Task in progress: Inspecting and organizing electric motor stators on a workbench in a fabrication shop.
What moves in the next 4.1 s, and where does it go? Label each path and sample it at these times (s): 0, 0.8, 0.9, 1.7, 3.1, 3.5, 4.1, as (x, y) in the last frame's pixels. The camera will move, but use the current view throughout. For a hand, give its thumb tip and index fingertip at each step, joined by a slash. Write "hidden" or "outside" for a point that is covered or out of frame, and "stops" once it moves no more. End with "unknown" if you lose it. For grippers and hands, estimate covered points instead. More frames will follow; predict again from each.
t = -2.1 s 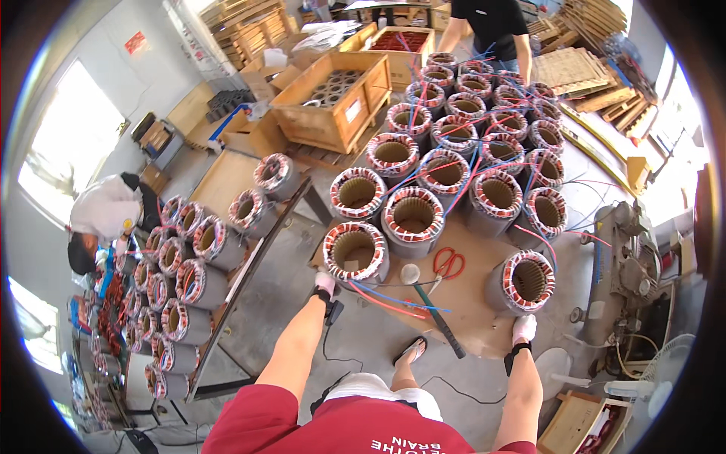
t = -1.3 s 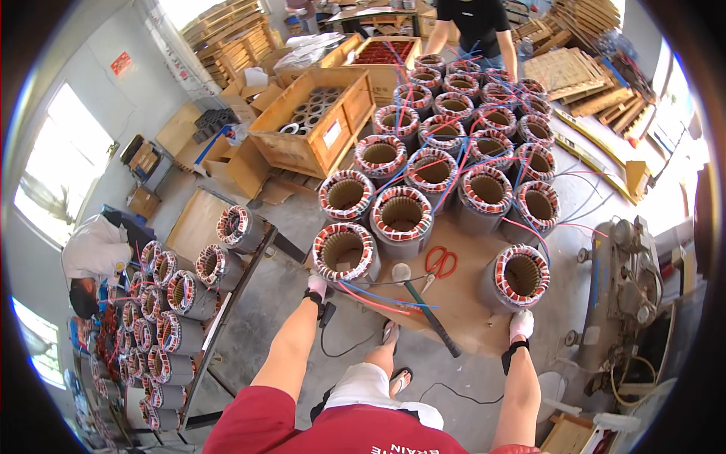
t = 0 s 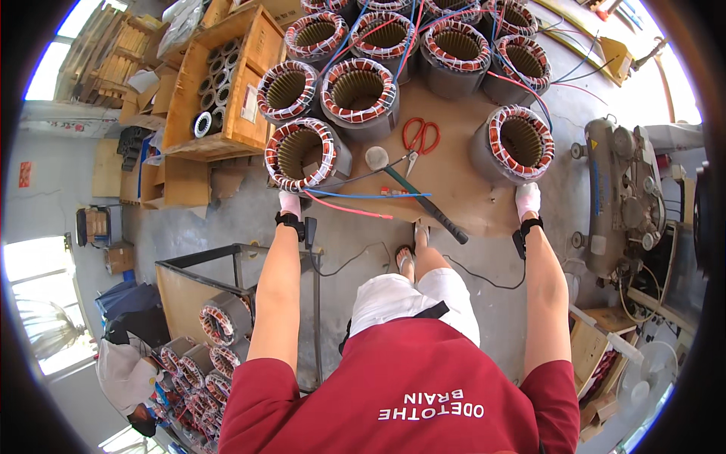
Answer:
cardboard-covered wheeled workbench: (425, 85) (456, 75) (460, 69) (455, 69) (459, 69) (453, 71) (463, 82)
left hand: (300, 177)/(308, 178) (320, 172)/(325, 174) (333, 172)/(332, 172) (334, 163)/(329, 164) (329, 150)/(333, 148) (319, 169)/(325, 156) (335, 131)/(339, 102)
right hand: (526, 189)/(527, 193) (545, 182)/(545, 186) (548, 177)/(547, 181) (539, 178)/(538, 183) (540, 181)/(537, 181) (536, 179)/(535, 179) (540, 173)/(539, 173)

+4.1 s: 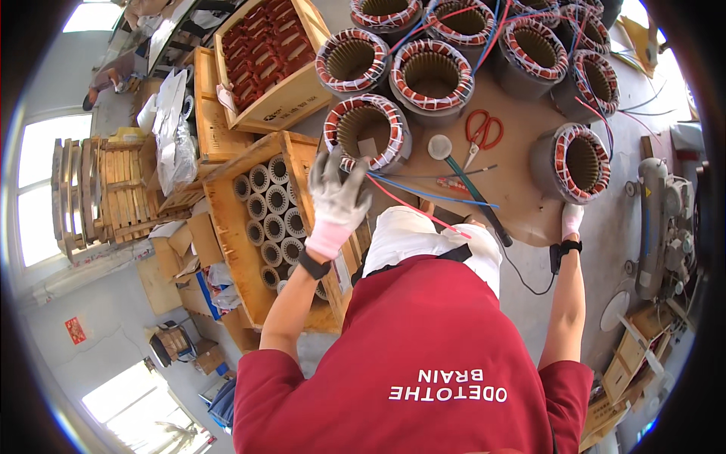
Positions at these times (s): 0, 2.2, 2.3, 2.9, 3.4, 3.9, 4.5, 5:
cardboard-covered wheeled workbench: (493, 79) (486, 43) stops
copper-wound steel stator: (572, 165) (572, 165) (572, 165) (572, 165) (572, 165) (572, 165) (529, 177) (528, 189)
left hand: (364, 189)/(366, 162) (441, 161)/(441, 152) (440, 164)/(440, 154) (518, 179)/(518, 176) (521, 185)/(512, 177) (513, 215)/(515, 212) (499, 181)/(513, 170) (503, 178)/(513, 165)
right hand: (570, 193)/(569, 190) (467, 224)/(466, 214) (470, 224)/(469, 214) (566, 245)/(561, 237) (588, 261)/(586, 256) (633, 235)/(627, 230) (555, 144)/(542, 148) (538, 154)/(530, 159)

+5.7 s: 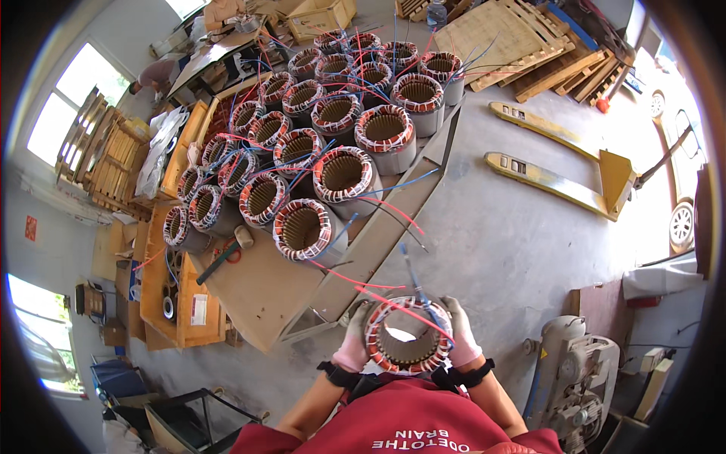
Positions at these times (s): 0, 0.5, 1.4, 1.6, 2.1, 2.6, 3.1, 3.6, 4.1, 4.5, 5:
copper-wound steel stator: (407, 334) (512, 250) (414, 77) (399, 69) (396, 78) (404, 60) (404, 60) (404, 60) (404, 60) hidden hidden
copper-wound steel stator: (309, 232) (309, 232) (309, 232) (309, 232) (309, 232) (309, 232) (309, 232) (309, 232) (309, 232) (309, 232) (343, 207)
left hand: (364, 307)/(385, 304) (469, 222)/(482, 222) (384, 101)/(388, 90) (395, 90)/(386, 88) (379, 113)/(376, 103) (478, 210)/(457, 158) (270, 373)/(268, 360) (264, 426)/(266, 421) (188, 356)/(190, 351) (190, 308)/(196, 303) (205, 290)/(212, 286)
right hand: (447, 298)/(427, 303) (537, 263)/(530, 246) (430, 62)/(411, 60) (402, 57)/(383, 58) (407, 62)/(389, 61) (481, 98)/(453, 111) (340, 373)/(327, 368) (230, 377)/(231, 367) (236, 343)/(243, 332) (281, 311)/(283, 303) (352, 215)/(376, 236)

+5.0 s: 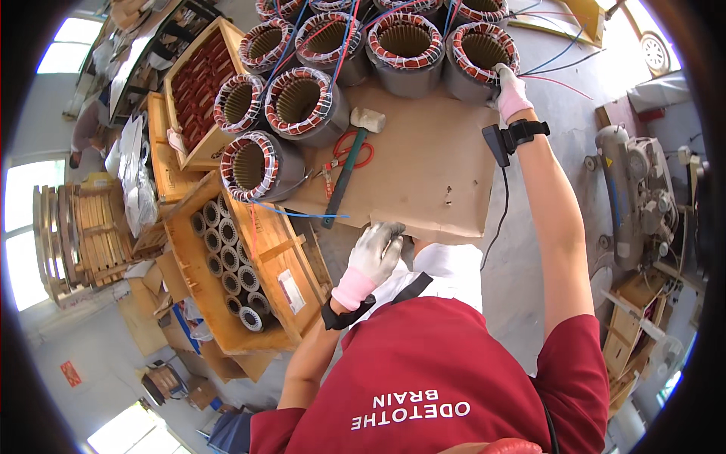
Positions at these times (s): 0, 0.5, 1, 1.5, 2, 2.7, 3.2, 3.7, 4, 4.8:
copper-wound steel stator: (480, 61) (485, 102) (446, 147) (422, 175) (440, 175) (415, 144) (424, 174) (421, 149) (422, 163) (428, 136)
left hand: (394, 242)/(398, 230) (385, 205)/(389, 194) (408, 128)/(410, 127) (382, 164)/(395, 187) (368, 142)/(378, 147) (337, 143)/(338, 133) (349, 170)/(350, 167) (350, 162)/(345, 150) (338, 171)/(346, 164) (369, 145)/(334, 123)
right hand: (493, 66)/(507, 85) (504, 135)/(507, 120) (483, 171)/(490, 162) (453, 208)/(451, 195) (490, 178)/(478, 161) (454, 204)/(446, 180) (459, 238)/(451, 215) (453, 210)/(449, 185) (458, 220)/(455, 197) (465, 203)/(466, 177)

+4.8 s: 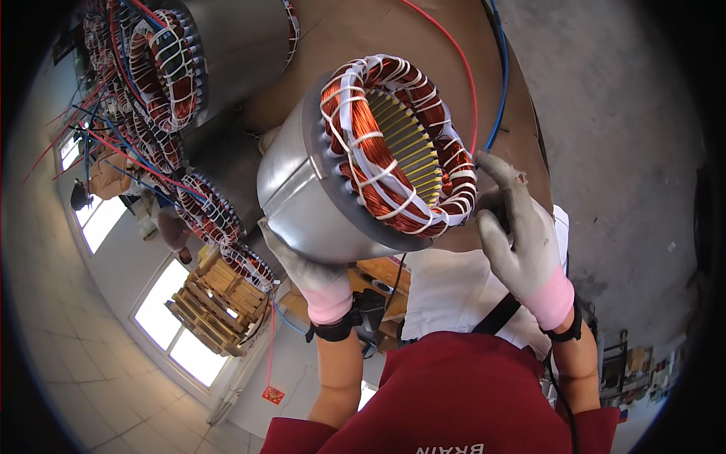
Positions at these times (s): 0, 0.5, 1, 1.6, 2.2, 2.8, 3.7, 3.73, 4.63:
copper-wound steel stator: (363, 161) (358, 170) (395, 235) (417, 223) (408, 194) (394, 164) (380, 166) (380, 162) (388, 182)
left hand: (307, 228)/(270, 208) (308, 236)/(285, 204) (343, 277)/(360, 250) (325, 195)/(373, 116) (366, 265)/(344, 246) (318, 261)/(320, 215) (361, 269)/(352, 245) (360, 269)/(352, 243) (277, 225)/(306, 201)
right hand: (493, 223)/(481, 168) (566, 108)/(588, 37) (454, 142)/(435, 139) (523, 286)/(507, 262) (524, 278)/(499, 223) (510, 231)/(491, 193) (500, 199)/(477, 176) (500, 199)/(480, 175) (529, 192)/(539, 158)

